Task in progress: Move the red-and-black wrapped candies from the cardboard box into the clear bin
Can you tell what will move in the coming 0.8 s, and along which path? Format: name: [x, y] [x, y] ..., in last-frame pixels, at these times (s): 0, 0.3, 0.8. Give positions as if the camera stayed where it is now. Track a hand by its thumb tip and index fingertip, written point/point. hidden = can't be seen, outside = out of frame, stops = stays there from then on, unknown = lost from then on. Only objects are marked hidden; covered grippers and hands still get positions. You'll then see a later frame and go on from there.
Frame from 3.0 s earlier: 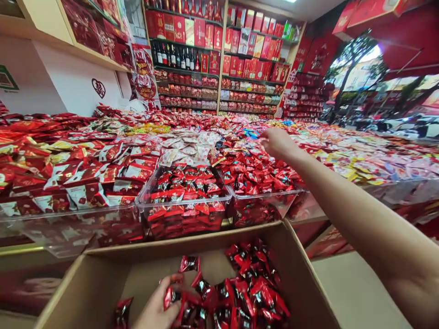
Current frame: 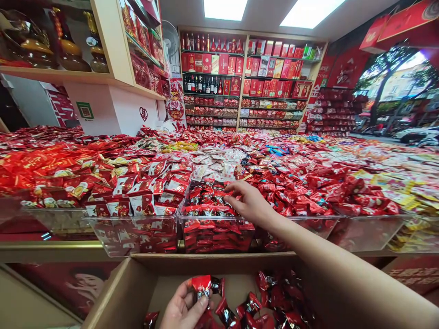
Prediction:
red-and-black wrapped candy: [202, 288] [209, 288] [218, 287]
left hand: [209, 295]/[201, 281] [215, 296]/[208, 275] [217, 304]/[213, 280]
right hand: [229, 198]/[226, 194] [223, 283]/[217, 271] [228, 280]/[227, 278]

